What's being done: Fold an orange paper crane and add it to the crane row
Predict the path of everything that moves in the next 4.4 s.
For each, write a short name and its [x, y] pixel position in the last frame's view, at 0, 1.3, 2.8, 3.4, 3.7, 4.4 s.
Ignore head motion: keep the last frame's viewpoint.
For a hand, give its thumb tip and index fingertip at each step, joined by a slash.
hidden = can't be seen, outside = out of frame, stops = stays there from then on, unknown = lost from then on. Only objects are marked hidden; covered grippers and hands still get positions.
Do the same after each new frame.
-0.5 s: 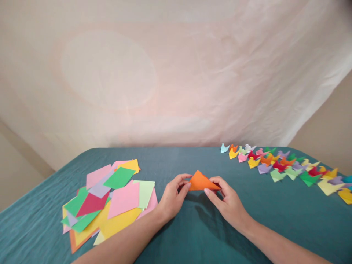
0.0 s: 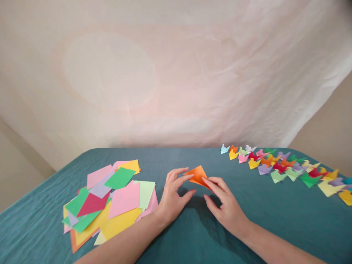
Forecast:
orange origami paper: [198, 177] [199, 185] [200, 194] stops
left hand: [192, 190]/[194, 176] [198, 197]/[203, 187] [203, 207]/[201, 208] [196, 194]/[197, 183] [215, 223]/[210, 192] [215, 228]/[208, 195]
right hand: [210, 196]/[203, 180] [211, 205]/[201, 187] [209, 203]/[207, 207] [207, 190]/[208, 199] [207, 190]/[207, 197] [209, 191]/[209, 196]

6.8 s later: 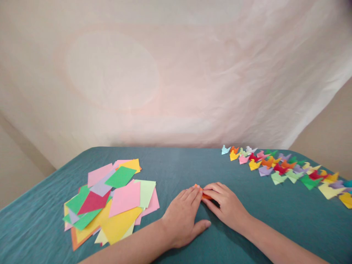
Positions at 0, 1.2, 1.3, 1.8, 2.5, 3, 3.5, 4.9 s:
left hand: [211, 225]/[205, 193] [202, 219]/[202, 192] [202, 219]/[202, 193] [203, 222]/[202, 193] [203, 222]/[202, 192] [203, 223]/[202, 192] [205, 223]/[203, 195] [177, 211]/[179, 212]
right hand: [206, 199]/[201, 197] [209, 207]/[199, 199] [209, 208]/[198, 199] [210, 210]/[202, 203] [221, 208]/[216, 205] [220, 205]/[204, 197] [212, 206]/[201, 200] [212, 205]/[200, 202]

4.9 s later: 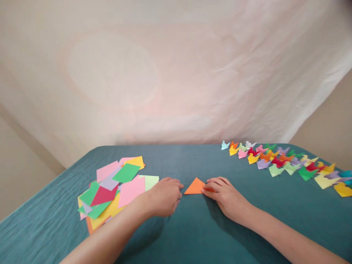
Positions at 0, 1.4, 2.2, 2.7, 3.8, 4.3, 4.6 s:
orange origami paper: [196, 188] [200, 187] [199, 187] [199, 186] [206, 199] stops
left hand: [179, 201]/[182, 202] [206, 208]/[202, 193] [194, 203]/[191, 200] [197, 191]/[194, 172] [194, 200]/[202, 202] [196, 203]/[201, 203] [199, 204]/[199, 204]
right hand: [212, 195]/[201, 194] [219, 191]/[208, 189] [222, 192]/[211, 191] [225, 195]/[212, 190] [219, 199]/[203, 194] [215, 200]/[209, 200] [217, 199]/[209, 199]

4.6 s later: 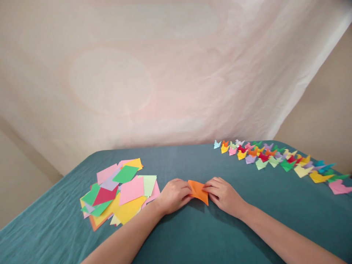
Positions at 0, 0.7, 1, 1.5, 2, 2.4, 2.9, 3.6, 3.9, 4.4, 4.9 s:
left hand: [193, 196]/[193, 197] [194, 194]/[195, 194] [193, 190]/[194, 184] [214, 220]/[209, 191] [212, 222]/[206, 192] [212, 222]/[206, 192] unknown
right hand: [209, 192]/[202, 192] [206, 198]/[203, 197] [208, 186]/[207, 191] [207, 183]/[207, 190] [207, 183]/[207, 187] [207, 182]/[204, 183] [207, 180]/[206, 186] [207, 179]/[206, 185] [207, 179]/[206, 185] [207, 179]/[206, 184] [205, 184]/[205, 183]

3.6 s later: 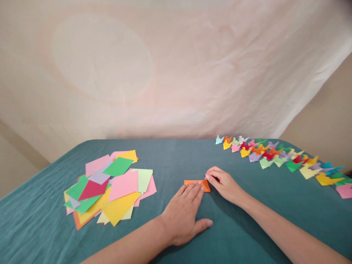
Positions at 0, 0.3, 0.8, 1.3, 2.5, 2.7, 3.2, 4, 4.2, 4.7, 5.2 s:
right hand: [208, 176]/[207, 183] [208, 176]/[206, 182] [207, 176]/[206, 182] [205, 182]/[205, 181] [206, 195]/[196, 196] [203, 195]/[197, 196] [211, 195]/[207, 198] [215, 196]/[210, 198] [216, 196]/[211, 199] [213, 187]/[206, 194] [207, 186]/[200, 178]

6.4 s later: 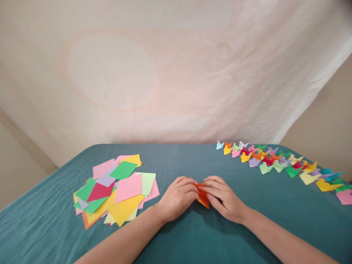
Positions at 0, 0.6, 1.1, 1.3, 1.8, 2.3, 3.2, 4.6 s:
orange origami paper: [202, 195] [197, 186] [196, 189] [197, 188] stops
left hand: [199, 197]/[201, 200] [186, 187]/[190, 189] [189, 194]/[192, 190] [194, 195]/[194, 193] [191, 186]/[189, 191] [211, 220]/[207, 190] unknown
right hand: [210, 195]/[198, 191] [213, 191]/[199, 185] [209, 192]/[202, 193] [210, 194]/[205, 194] [208, 184]/[208, 190] [207, 184]/[207, 188] [209, 181]/[206, 184] [210, 185]/[205, 185]

